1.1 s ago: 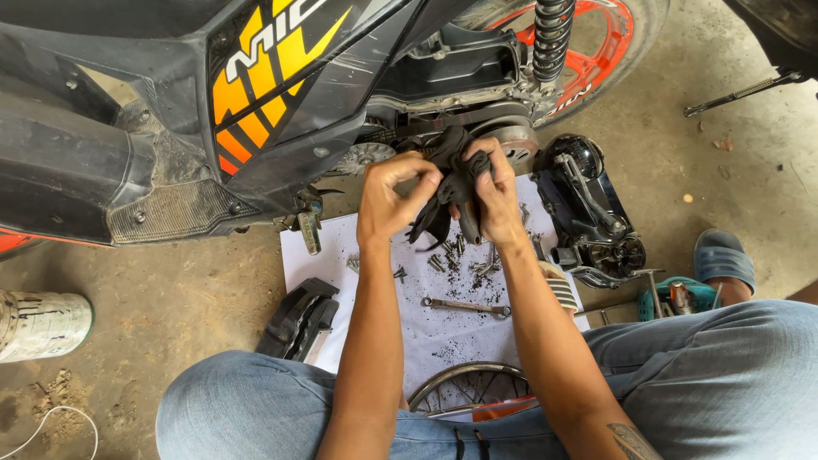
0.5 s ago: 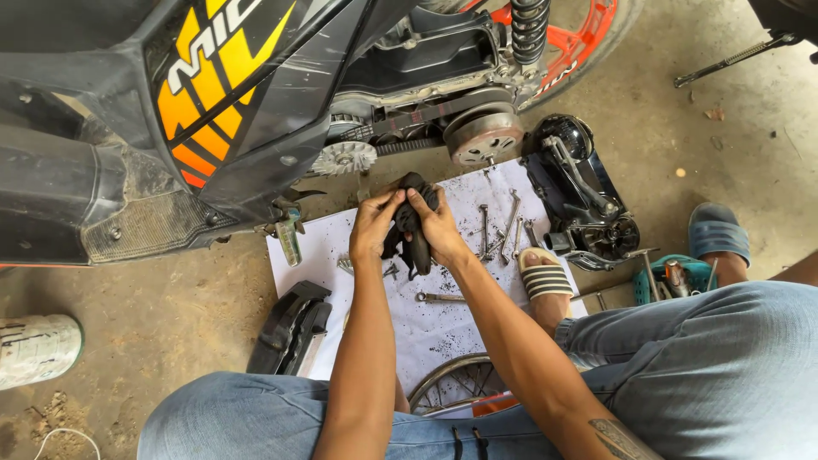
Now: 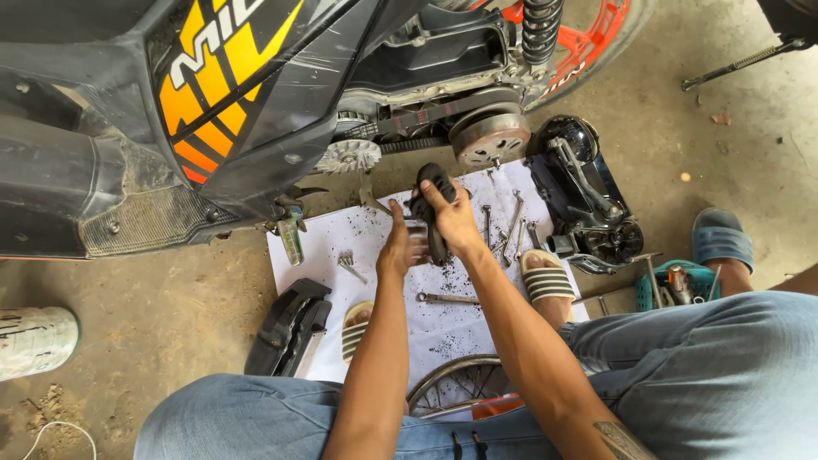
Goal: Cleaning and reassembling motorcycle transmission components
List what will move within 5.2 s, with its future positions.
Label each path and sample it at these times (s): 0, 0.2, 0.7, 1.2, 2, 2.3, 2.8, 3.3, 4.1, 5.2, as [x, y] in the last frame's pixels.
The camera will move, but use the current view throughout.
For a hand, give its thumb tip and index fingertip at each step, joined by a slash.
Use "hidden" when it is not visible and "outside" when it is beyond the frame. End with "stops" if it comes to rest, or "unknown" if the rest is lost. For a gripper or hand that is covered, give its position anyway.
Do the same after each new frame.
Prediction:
black cleaning rag: [432, 204] [425, 204] [430, 224] [418, 193] [408, 174] [405, 177] [395, 163] [404, 170] [400, 169] [417, 162]
left hand: [393, 198]/[420, 224] [412, 196]/[409, 189] [416, 194]/[413, 193] [408, 173]/[402, 166] [384, 180]/[377, 176] [380, 182]/[375, 179] [373, 184]/[370, 183] [380, 184]/[377, 183] [366, 185]/[367, 185] [372, 194]/[372, 194]
right hand: [422, 181]/[420, 186] [411, 195]/[412, 187] [409, 217]/[428, 206] [406, 194]/[418, 178] [401, 151]/[414, 156] [403, 152]/[417, 155] [402, 143]/[412, 142] [409, 146]/[409, 145] [403, 153]/[414, 154] [407, 158]/[420, 158]

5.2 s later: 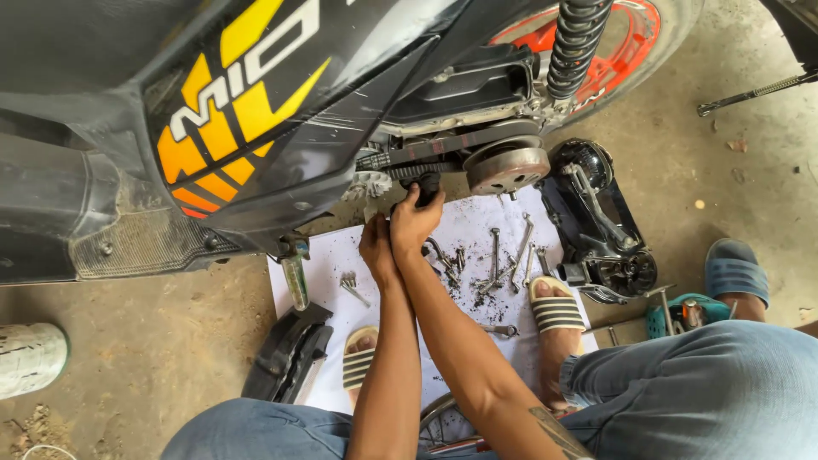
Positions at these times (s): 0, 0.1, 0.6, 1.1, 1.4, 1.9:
black cleaning rag: [423, 188] [425, 191] [418, 210] [432, 225] [434, 218] [432, 210]
left hand: [375, 216]/[375, 215] [370, 223]/[369, 221] [379, 200]/[377, 199] [421, 198]/[421, 194] [424, 194]/[419, 191] [407, 211]/[401, 207]
right hand: [413, 184]/[425, 183] [414, 182]/[429, 183] [429, 205]/[429, 206] [436, 235]/[440, 216] [431, 217]/[437, 209] [437, 199]/[439, 196]

